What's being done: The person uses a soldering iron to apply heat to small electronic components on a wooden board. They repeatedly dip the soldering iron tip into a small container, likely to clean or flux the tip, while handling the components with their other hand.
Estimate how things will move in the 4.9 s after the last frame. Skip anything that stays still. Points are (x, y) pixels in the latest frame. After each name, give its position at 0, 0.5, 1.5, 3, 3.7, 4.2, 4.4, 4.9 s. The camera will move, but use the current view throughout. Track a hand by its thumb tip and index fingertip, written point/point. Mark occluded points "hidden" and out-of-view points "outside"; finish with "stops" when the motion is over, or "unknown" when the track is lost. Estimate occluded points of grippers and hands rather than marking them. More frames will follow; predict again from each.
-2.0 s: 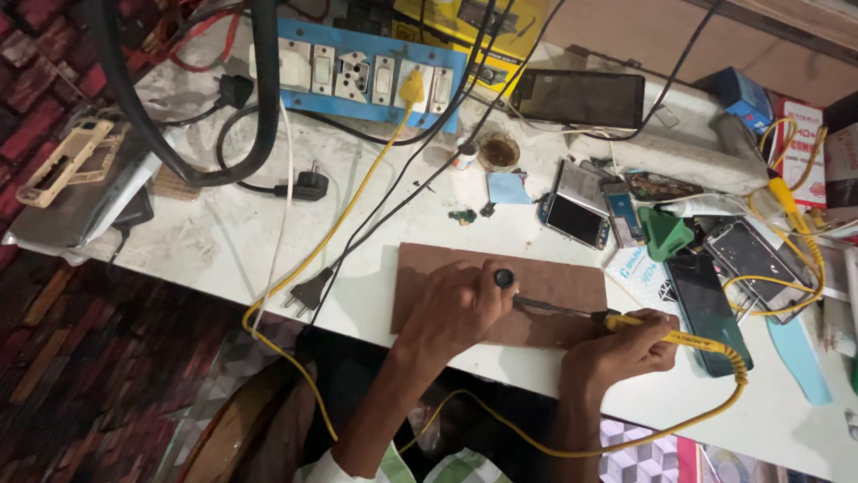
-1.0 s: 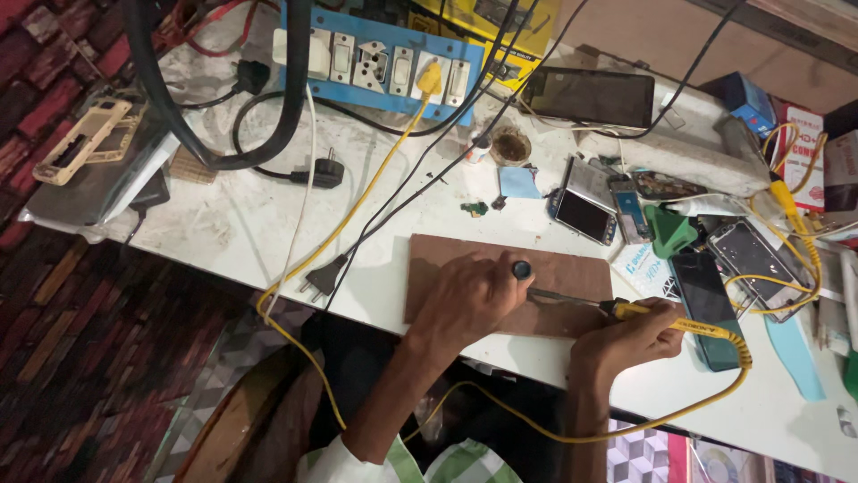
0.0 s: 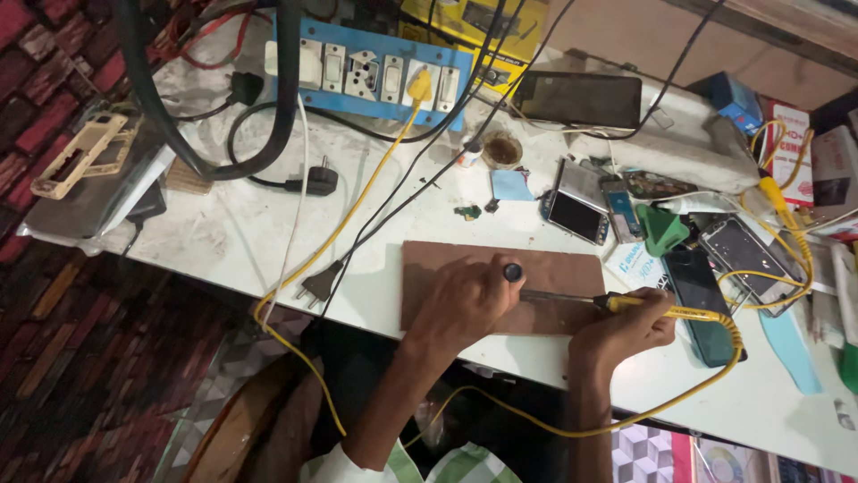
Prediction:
yellow soldering iron: (625, 303) (625, 304) (599, 282) (577, 287) (597, 267) (592, 273) stops
black and green precision screwdriver: (512, 274) (511, 273) (504, 275) (496, 279) (495, 257) (488, 254) (487, 249) (487, 261)
left hand: (516, 273)/(500, 280) (516, 272)/(502, 276) (517, 277)/(506, 275) (503, 278)/(497, 281) (502, 278)/(495, 245) (500, 269)/(491, 241) (495, 258)/(491, 246) (499, 268)/(496, 263)
right hand: (663, 292)/(632, 304) (659, 297)/(631, 304) (621, 254)/(607, 277) (553, 279)/(563, 278) (577, 277)/(574, 257) (576, 269)/(575, 270) (565, 265)/(575, 274) (572, 261)/(580, 268)

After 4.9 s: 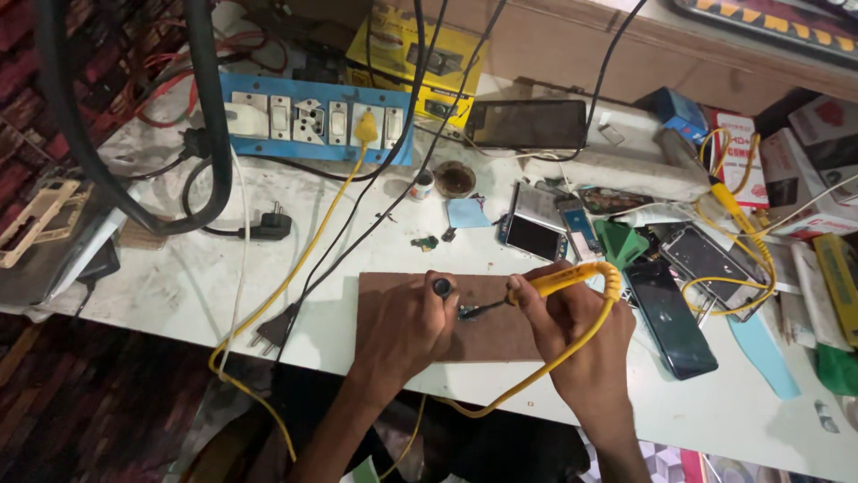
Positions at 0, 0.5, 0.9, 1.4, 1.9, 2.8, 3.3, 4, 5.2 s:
yellow soldering iron: (534, 287) (527, 301) (597, 256) (519, 201) (496, 210) (598, 296) (588, 322) (581, 320) (583, 318)
left hand: (454, 294)/(450, 289) (454, 288)/(447, 290) (454, 287)/(439, 270) (454, 286)/(434, 261) (444, 279)/(441, 295) (451, 283)/(439, 283) (455, 287)/(445, 290) (460, 291)/(447, 291) (464, 295)/(449, 283)
right hand: (518, 282)/(528, 287) (514, 297)/(521, 292) (603, 255)/(602, 243) (515, 204)/(511, 192) (494, 224)/(487, 205) (636, 288)/(607, 298) (627, 305)/(594, 320) (619, 306)/(587, 323) (622, 301)/(593, 318)

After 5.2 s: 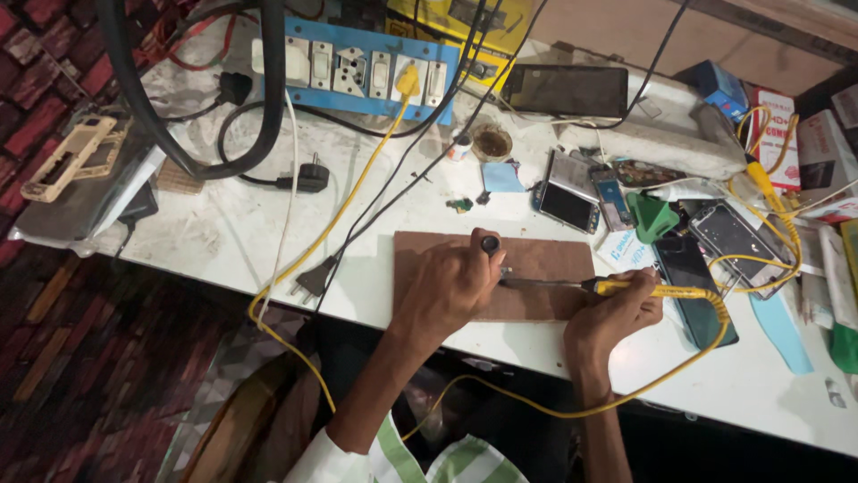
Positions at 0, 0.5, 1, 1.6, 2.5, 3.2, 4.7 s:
yellow soldering iron: (613, 287) (613, 283) (612, 282) (608, 282) (610, 284) (608, 283) (586, 265)
right hand: (655, 272)/(623, 288) (650, 269)/(619, 286) (652, 267)/(618, 284) (648, 267)/(616, 284) (651, 268)/(616, 287) (651, 269)/(618, 284) (615, 237)/(587, 256)

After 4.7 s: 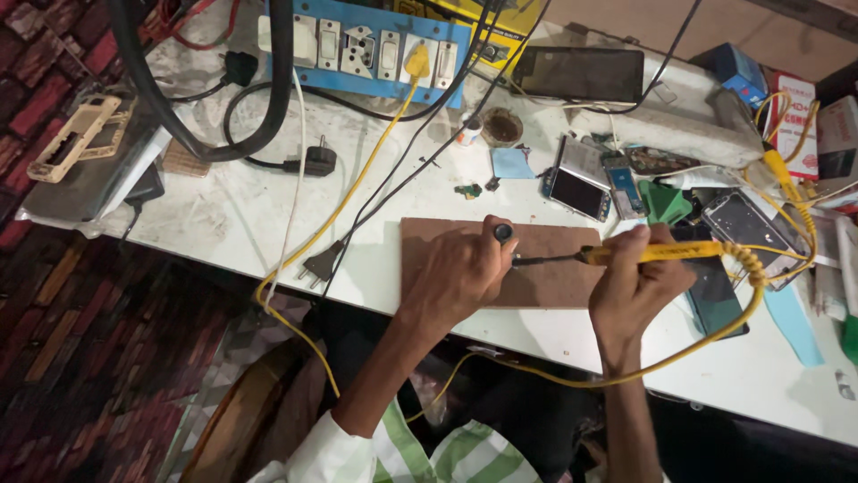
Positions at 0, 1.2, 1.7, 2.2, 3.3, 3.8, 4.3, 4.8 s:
yellow soldering iron: (606, 254) (581, 251) (587, 239) (601, 246) (595, 263) (598, 273) (600, 287) (602, 287)
black and green precision screwdriver: (503, 233) (498, 228) (495, 217) (531, 192) hidden hidden (508, 217) (374, 205)
small blue circuit board: (516, 259) (543, 243) (568, 281) stops
black power cord with plug: (324, 262) (324, 262) (324, 262) (324, 262) (324, 262) (338, 252) (350, 243) hidden
left hand: (514, 245)/(503, 228) (508, 231)/(500, 233) (510, 241)/(503, 221) (523, 187)/(532, 185) (529, 237)/(530, 228) (463, 175)/(480, 164) (489, 209)/(503, 200) (348, 208)/(357, 199)
right hand: (639, 225)/(607, 245) (597, 241)/(579, 253) (579, 221)/(578, 241) (590, 228)/(584, 248) (581, 248)/(580, 260) (592, 254)/(586, 266) (598, 266)/(591, 283) (611, 269)/(598, 282)

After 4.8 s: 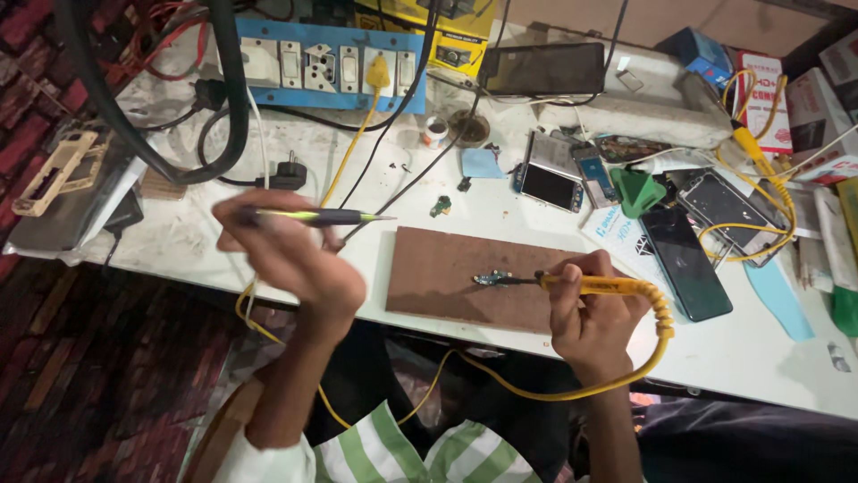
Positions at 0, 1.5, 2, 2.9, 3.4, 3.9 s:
yellow soldering iron: (563, 282) (570, 271) (574, 262) (651, 276) (582, 168) (553, 156)
black and green precision screwdriver: (319, 217) (500, 239) (498, 241) (494, 235) (490, 239) (488, 242)
left hand: (290, 222)/(303, 213) (506, 252)/(491, 245) (508, 255)/(490, 245) (499, 254)/(489, 251) stops
right hand: (568, 262)/(560, 277) (551, 258)/(564, 262) (557, 254)/(568, 259) (659, 269)/(657, 263) (574, 167)/(573, 152) (539, 156)/(534, 142)

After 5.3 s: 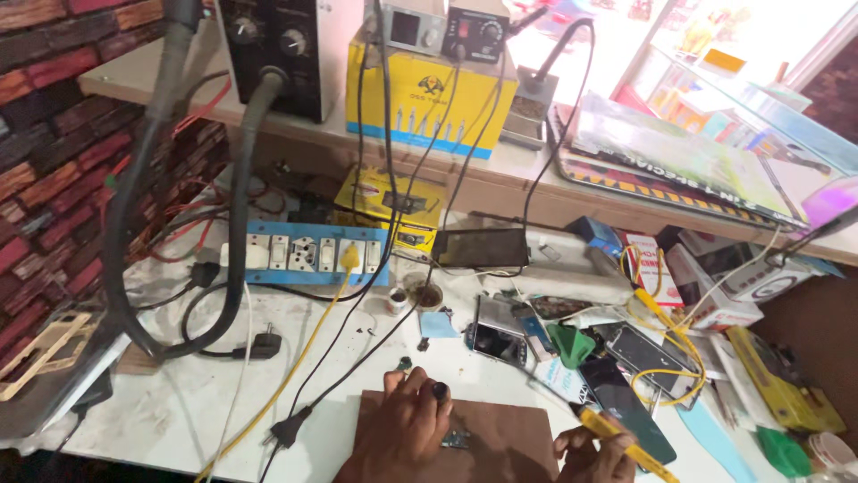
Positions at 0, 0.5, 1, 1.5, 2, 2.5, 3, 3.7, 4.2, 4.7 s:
yellow soldering iron: (603, 427) (577, 454) (565, 441) (561, 435) (556, 431) stops
black and green precision screwdriver: (440, 392) (435, 401) (438, 397) (441, 398) (446, 401) (446, 402) (444, 403) (458, 426) (452, 420) (451, 414)
left hand: (450, 397)/(439, 393) (447, 406)/(438, 406) (446, 404)/(439, 406) (450, 408)/(439, 408) (452, 413)/(439, 413) (453, 413)/(439, 412) (452, 415)/(441, 412) (459, 434)/(449, 429) (452, 426)/(442, 429) (454, 425)/(442, 423)
right hand: (634, 432)/(607, 410) (606, 435)/(585, 444) (592, 425)/(570, 440) (587, 419)/(568, 434) (577, 417)/(560, 435) stops

